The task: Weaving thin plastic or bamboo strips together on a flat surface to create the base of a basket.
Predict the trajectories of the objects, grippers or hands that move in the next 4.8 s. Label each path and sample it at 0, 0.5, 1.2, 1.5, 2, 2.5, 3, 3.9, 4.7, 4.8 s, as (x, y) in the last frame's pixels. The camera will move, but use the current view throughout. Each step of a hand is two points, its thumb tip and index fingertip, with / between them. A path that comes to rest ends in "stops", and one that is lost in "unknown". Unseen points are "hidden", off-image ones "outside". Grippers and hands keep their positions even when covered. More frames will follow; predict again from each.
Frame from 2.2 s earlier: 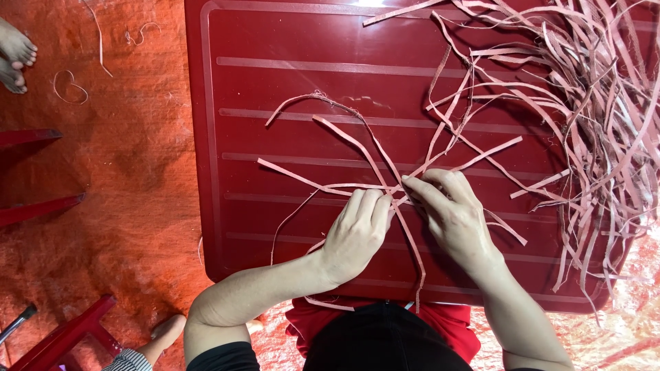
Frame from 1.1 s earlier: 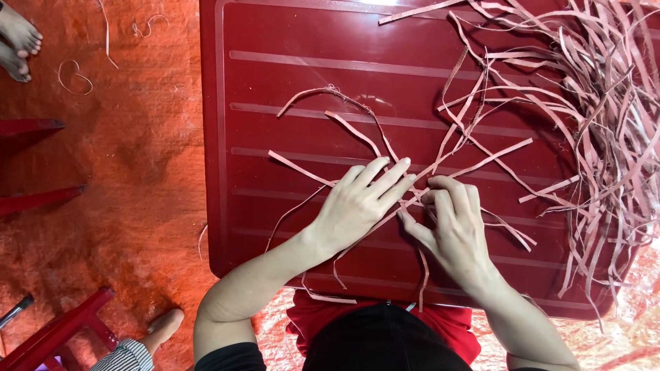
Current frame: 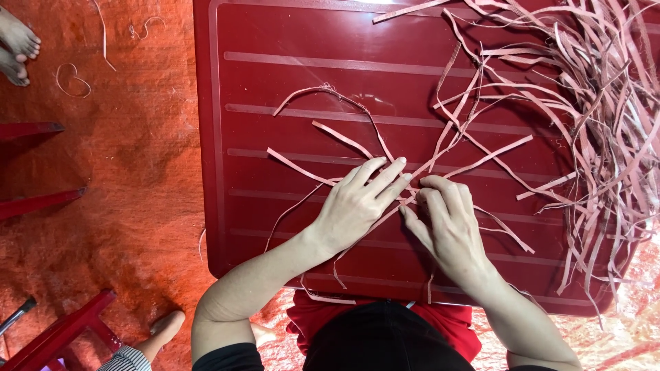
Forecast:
single long pink strip: (501, 163) (501, 163) (501, 163) (501, 163) (501, 163) (501, 163) (507, 170) (508, 179) (431, 206) (424, 211)
left hand: (390, 190)/(406, 174) (389, 191)/(405, 173) (399, 193)/(401, 178) (401, 205)/(395, 184) (397, 204)/(398, 184) (400, 204)/(401, 188) (393, 193)/(409, 188) (414, 219)/(418, 192) (406, 215)/(417, 207) (409, 225)/(413, 215)
right hand: (404, 206)/(420, 201) (405, 205)/(419, 202) (405, 209)/(421, 199) (419, 203)/(420, 195) (419, 204)/(413, 182) (419, 206)/(414, 188) (502, 170)/(519, 167) (539, 185)/(513, 180) (429, 228)/(438, 200) (427, 229)/(425, 218)

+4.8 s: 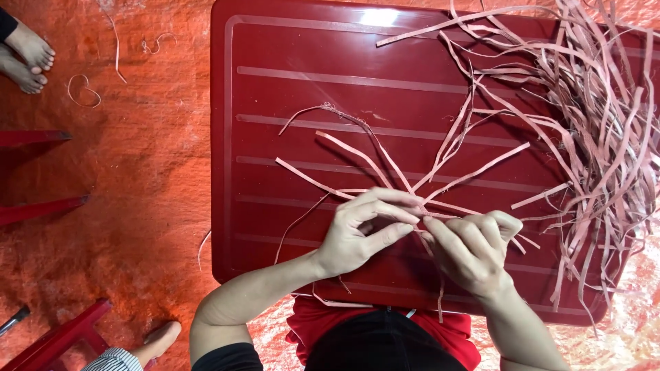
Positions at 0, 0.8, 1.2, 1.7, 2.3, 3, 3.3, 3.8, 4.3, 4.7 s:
single long pink strip: (425, 216) (410, 221) (412, 212) (400, 223) (414, 216) (419, 242) (417, 246) (419, 226) (415, 211) (418, 209)
left hand: (411, 228)/(415, 218) (400, 220)/(397, 224) (393, 208)/(402, 194) (386, 205)/(391, 202) (400, 219)/(405, 209) (407, 239)/(410, 238) (401, 244)/(404, 245) (403, 223)/(403, 222) (386, 210)/(382, 208) (390, 209)/(383, 206)
right hand: (428, 234)/(426, 224) (421, 236)/(418, 234) (426, 227)/(426, 222) (417, 249)/(408, 234) (431, 227)/(429, 219) (432, 238)/(426, 235) (433, 244)/(426, 237) (435, 226)/(430, 222) (446, 214)/(443, 207) (451, 211)/(448, 206)

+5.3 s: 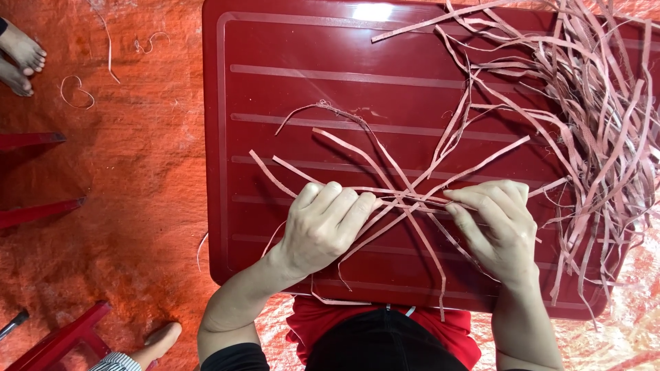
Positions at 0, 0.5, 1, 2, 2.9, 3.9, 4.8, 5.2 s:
single long pink strip: (412, 200) (418, 205) (415, 227) (422, 216) (408, 222) (456, 189) (420, 206) (419, 207)
left hand: (373, 201)/(369, 200) (389, 207)/(376, 220) (397, 213)/(373, 218) (396, 219)/(388, 228) (389, 210)/(383, 198) (396, 226)/(405, 201) (398, 226)/(398, 200) (333, 162)/(341, 137)
right hand: (451, 204)/(448, 197) (452, 198)/(453, 201) (436, 243)/(439, 241) (443, 210)/(450, 207) (438, 238)/(433, 232) (462, 192)/(460, 186) (432, 218)/(427, 207) (432, 221)/(425, 208)

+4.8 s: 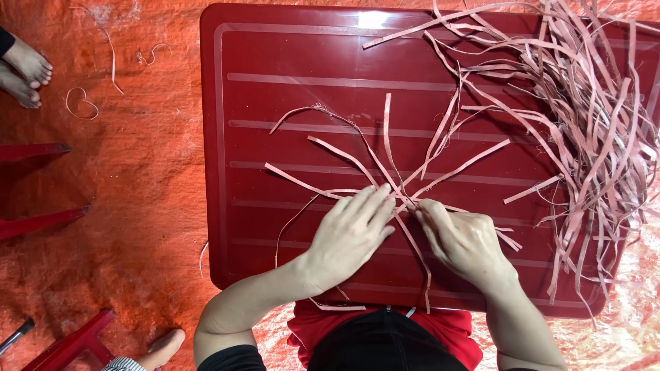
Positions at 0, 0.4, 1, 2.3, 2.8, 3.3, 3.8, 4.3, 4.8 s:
single long pink strip: (415, 206) (414, 207) (413, 206) (418, 202) (459, 187) (464, 175) (471, 187) (418, 190) (417, 185)
left hand: (393, 226)/(392, 201) (328, 165)/(335, 140) (323, 165)/(341, 149) (403, 208)/(403, 186) (393, 199)/(407, 188) (390, 203)/(402, 198) (392, 202)/(408, 197) (392, 208)/(410, 199) (397, 204)/(415, 195)
right hand: (426, 218)/(421, 207) (427, 221)/(420, 209) (427, 219)/(421, 210) (424, 216)/(423, 209) (463, 192)/(455, 184) (463, 175)/(459, 178) (469, 192)/(466, 193) (448, 194)/(423, 184) (437, 195)/(419, 181)

